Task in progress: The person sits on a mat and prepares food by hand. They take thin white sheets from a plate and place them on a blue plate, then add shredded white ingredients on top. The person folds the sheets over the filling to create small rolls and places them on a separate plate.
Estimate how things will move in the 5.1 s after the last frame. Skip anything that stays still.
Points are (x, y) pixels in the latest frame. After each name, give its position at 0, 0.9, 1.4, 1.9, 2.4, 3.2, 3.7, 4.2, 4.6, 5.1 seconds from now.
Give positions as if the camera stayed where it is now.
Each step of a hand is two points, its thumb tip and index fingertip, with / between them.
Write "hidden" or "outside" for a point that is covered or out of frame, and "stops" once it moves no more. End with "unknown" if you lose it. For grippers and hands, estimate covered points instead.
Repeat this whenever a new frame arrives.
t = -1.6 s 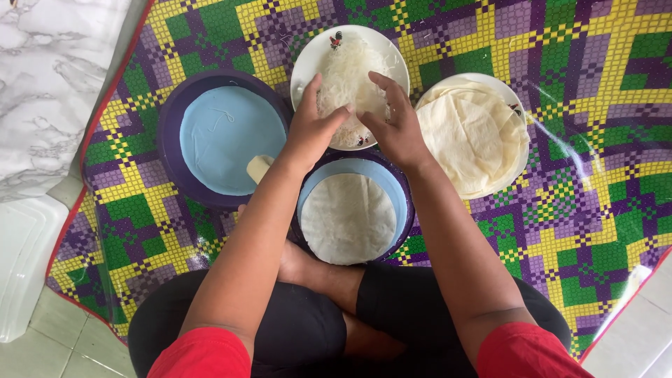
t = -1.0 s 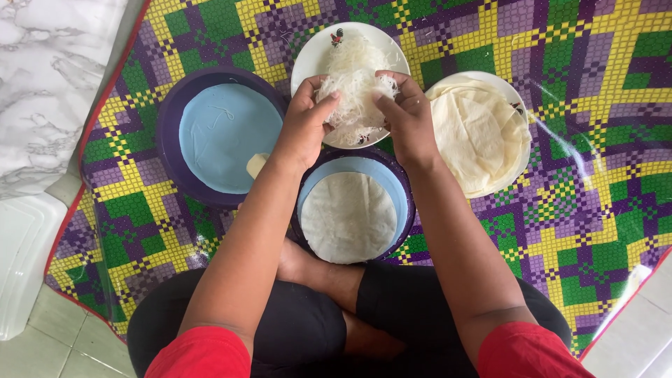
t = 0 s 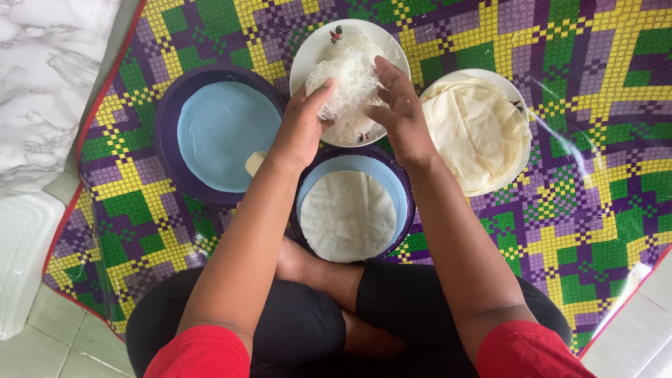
large clump of white shredded noodles: (344, 84) (355, 75) (346, 87) (350, 85) (358, 87) (352, 79) (348, 89) (355, 82) (352, 81) (351, 86)
left hand: (329, 81)/(336, 67) (339, 85)/(339, 65) (318, 72)/(326, 51) (334, 80)/(344, 51) (337, 89)/(344, 57) (348, 87)/(343, 72) (340, 86)/(344, 75) (327, 74)/(343, 58) (357, 100)/(347, 71) (335, 80)/(342, 69)
right hand: (366, 108)/(376, 60) (379, 89)/(381, 78) (383, 93)/(386, 73) (356, 116)/(385, 54) (366, 105)/(364, 77) (365, 104)/(373, 60) (355, 111)/(367, 61) (360, 100)/(369, 71) (363, 98)/(363, 71) (382, 85)/(374, 78)

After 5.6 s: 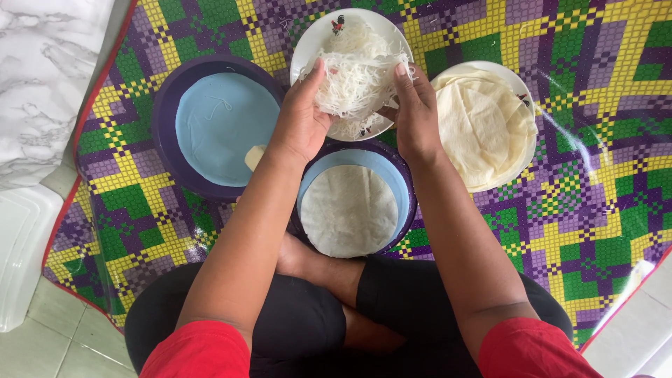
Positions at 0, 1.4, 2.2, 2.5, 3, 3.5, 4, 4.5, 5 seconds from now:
large clump of white shredded noodles: (355, 81) (350, 72) (343, 71) (350, 72) (354, 73) (354, 76) (351, 75) stops
left hand: (321, 62)/(338, 53) (301, 69)/(319, 52) (299, 65)/(325, 45) (321, 72)/(340, 52) (331, 74)/(330, 55) (353, 91)/(339, 57) (351, 91)/(335, 54) (342, 83)/(331, 55) (346, 97)/(335, 50)
right hand: (402, 67)/(385, 66) (408, 70)/(406, 51) (388, 95)/(385, 44) (349, 118)/(377, 53) (388, 94)/(383, 62) (385, 89)/(380, 55) (385, 116)/(373, 56) (396, 99)/(380, 54) (366, 99)/(375, 60)

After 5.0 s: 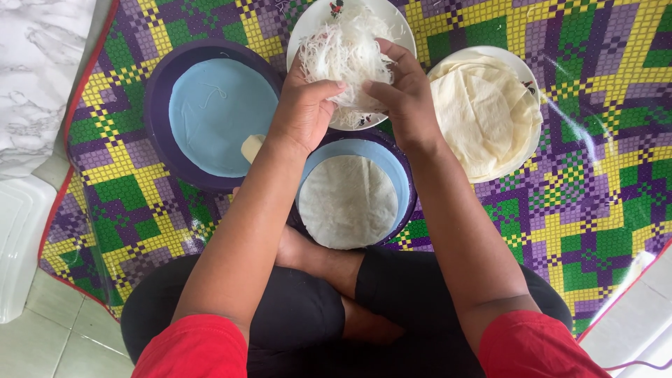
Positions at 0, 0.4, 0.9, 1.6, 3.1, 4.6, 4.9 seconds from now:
large clump of white shredded noodles: (345, 61) (349, 57) (346, 63) (352, 37) stops
left hand: (345, 84)/(333, 34) (338, 92)/(328, 32) (333, 83)/(334, 56) (336, 84)/(335, 61) (335, 253)/(336, 214) (322, 236)/(336, 224) (325, 222)/(334, 210)
right hand: (365, 86)/(376, 44) (380, 94)/(387, 36) (372, 92)/(372, 42) (390, 73)/(373, 48) (422, 270)/(427, 234) (392, 251)/(389, 229) (396, 234)/(393, 223)

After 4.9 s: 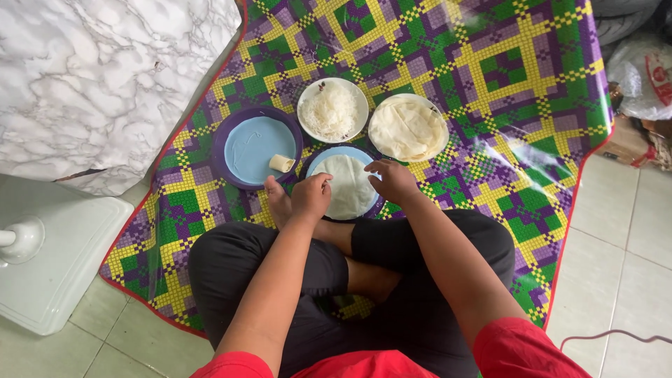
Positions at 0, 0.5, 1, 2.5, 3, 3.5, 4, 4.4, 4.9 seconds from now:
left hand: (326, 186)/(331, 178) (328, 141)/(327, 133) (330, 126)/(328, 112) (329, 83)/(326, 79) (322, 88)/(315, 78) (331, 97)/(326, 82) (329, 103)/(324, 87) (336, 115)/(328, 92) (333, 113)/(331, 87)
right hand: (371, 178)/(368, 172) (355, 118)/(349, 113) (343, 120)/(337, 107) (332, 109)/(334, 96) (343, 93)/(340, 95) (336, 103)/(336, 93) (340, 99)/(337, 92) (342, 87)/(340, 89) (340, 79)/(338, 82)

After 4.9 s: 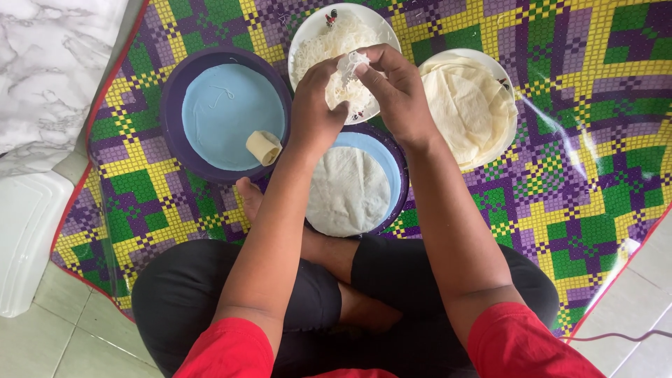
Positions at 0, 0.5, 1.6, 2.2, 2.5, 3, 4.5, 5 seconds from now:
small tuft of white shredded noodles: (352, 65) (356, 180) (364, 186) (366, 182) (370, 190) (354, 218) (351, 222) (348, 219)
left hand: (342, 100)/(343, 57) (338, 219)/(348, 159) (355, 168)/(353, 153) (353, 148)/(355, 143) (343, 161)/(353, 149) (330, 214)/(344, 196) (341, 224)/(343, 212) (333, 220)/(341, 202)
right hand: (358, 65)/(354, 68) (362, 186)/(356, 183) (368, 219)/(362, 211) (373, 200)/(367, 195) (381, 196)/(375, 185) (368, 222)/(368, 213) (365, 228)/(360, 215) (359, 225)/(348, 213)

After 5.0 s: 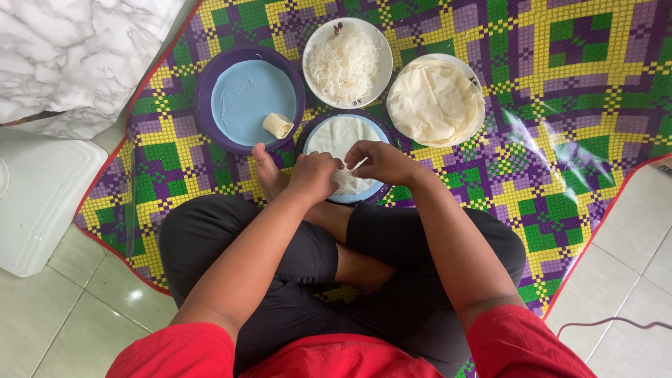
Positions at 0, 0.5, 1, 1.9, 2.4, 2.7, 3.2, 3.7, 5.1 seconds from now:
left hand: (333, 183)/(341, 168) (334, 175)/(342, 168) (332, 181)/(336, 168) (330, 170)/(340, 166) (332, 180)/(339, 174) (327, 173)/(334, 166) (327, 170)/(339, 164) (328, 167)/(341, 161) (326, 172)/(348, 153)
right hand: (356, 172)/(347, 163) (362, 178)/(353, 161) (355, 180)/(350, 171) (360, 180)/(347, 165) (360, 183)/(351, 168) (367, 178)/(353, 166) (370, 163)/(349, 154) (367, 165)/(340, 155) (364, 174)/(341, 166)

